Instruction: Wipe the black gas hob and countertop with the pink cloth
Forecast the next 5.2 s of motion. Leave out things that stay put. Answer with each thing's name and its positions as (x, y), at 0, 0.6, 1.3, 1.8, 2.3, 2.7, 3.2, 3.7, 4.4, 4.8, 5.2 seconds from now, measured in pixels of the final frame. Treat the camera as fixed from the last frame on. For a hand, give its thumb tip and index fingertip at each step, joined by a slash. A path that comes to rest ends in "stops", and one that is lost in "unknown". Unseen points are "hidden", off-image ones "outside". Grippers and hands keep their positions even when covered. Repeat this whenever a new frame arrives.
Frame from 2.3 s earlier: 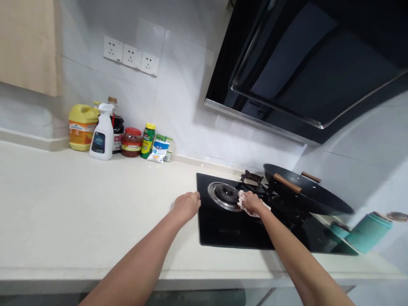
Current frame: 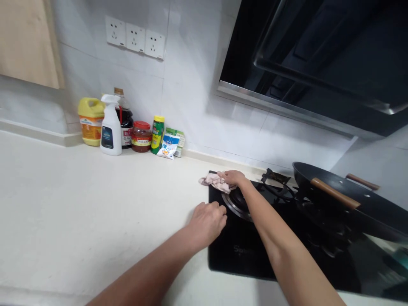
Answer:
pink cloth: (215, 181) (231, 218) (270, 225) (271, 222) (272, 214) (266, 197) (238, 177) (214, 179) (228, 215) (240, 246) (230, 270)
left hand: (223, 214)/(222, 219) (214, 200)/(213, 201) (217, 204)/(216, 208) (220, 207)/(219, 211) (220, 210)/(219, 214) (238, 225)/(234, 231) (237, 228)/(231, 235) (220, 207)/(218, 211) (226, 212)/(226, 201) (237, 241)/(235, 234) (220, 270)/(219, 249)
right hand: (217, 177)/(224, 179) (229, 203)/(228, 205) (271, 219)/(257, 217) (268, 212)/(270, 215) (264, 210)/(266, 211) (264, 200)/(265, 201) (242, 182)/(240, 185) (217, 179)/(224, 186) (230, 227)/(238, 232) (253, 282)/(257, 276) (286, 273)/(270, 263)

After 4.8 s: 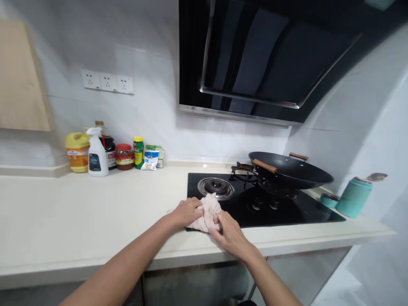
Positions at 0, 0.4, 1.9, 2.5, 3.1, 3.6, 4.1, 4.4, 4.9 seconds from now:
pink cloth: (205, 213) (199, 228) (215, 240) (211, 221) (214, 225) (224, 205) (245, 190) (243, 197) (250, 224)
left hand: (203, 211)/(204, 209) (191, 227)/(192, 219) (226, 249)/(223, 243) (191, 195)/(199, 201) (217, 231)/(212, 212) (226, 196)/(223, 194) (256, 191)/(250, 183) (254, 196)/(254, 191) (266, 225)/(265, 217)
right hand: (213, 230)/(215, 226) (229, 216)/(224, 217) (264, 217)/(259, 219) (262, 217)/(258, 220) (281, 214)/(277, 217) (294, 213)/(294, 216) stops

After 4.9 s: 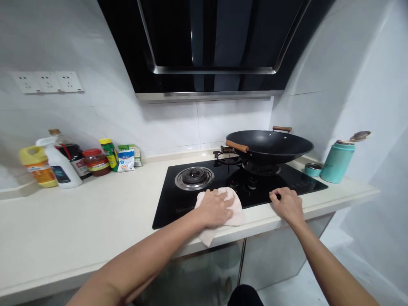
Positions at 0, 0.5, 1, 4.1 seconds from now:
pink cloth: (220, 213) (262, 219) (200, 236) (103, 253)
left hand: (234, 212)/(237, 203) (279, 230)/(277, 217) (210, 248)/(213, 232) (117, 254)/(124, 240)

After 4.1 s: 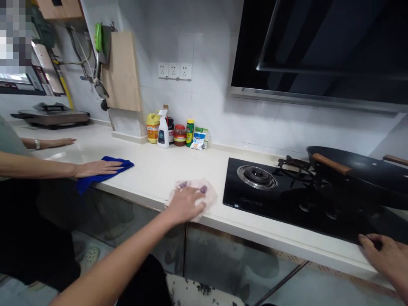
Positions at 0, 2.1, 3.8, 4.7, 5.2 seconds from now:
pink cloth: (193, 196) hidden (349, 228) (268, 206) (293, 217)
left hand: (203, 202)/(204, 195) (193, 187)/(190, 187) stops

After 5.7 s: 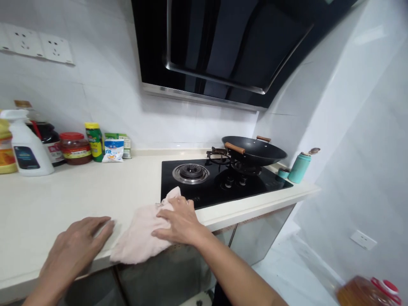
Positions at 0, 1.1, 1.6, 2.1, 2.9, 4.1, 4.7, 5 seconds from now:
pink cloth: (148, 231) (248, 176) (246, 176) (233, 175) (208, 180) hidden (239, 188) (237, 185)
left hand: (111, 224)/(108, 224) (114, 223)/(109, 226) (114, 226)/(115, 224) (173, 192)/(174, 190) (168, 198)/(171, 195) stops
right hand: (154, 232)/(160, 215) (248, 174)/(253, 174) (245, 173)/(247, 173) (232, 173)/(233, 173) (207, 185)/(204, 185) unknown

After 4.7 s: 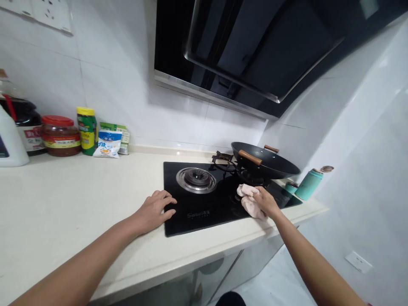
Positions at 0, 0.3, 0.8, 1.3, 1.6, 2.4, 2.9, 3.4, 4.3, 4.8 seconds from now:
pink cloth: (251, 201) (248, 197) (253, 211) (258, 257) (316, 253) (279, 231) (264, 222) (188, 240) (230, 236) (242, 229)
right hand: (255, 194)/(252, 191) (251, 190)/(248, 187) (251, 201)/(249, 199) (261, 255)/(252, 257) (311, 232)/(300, 225) unknown

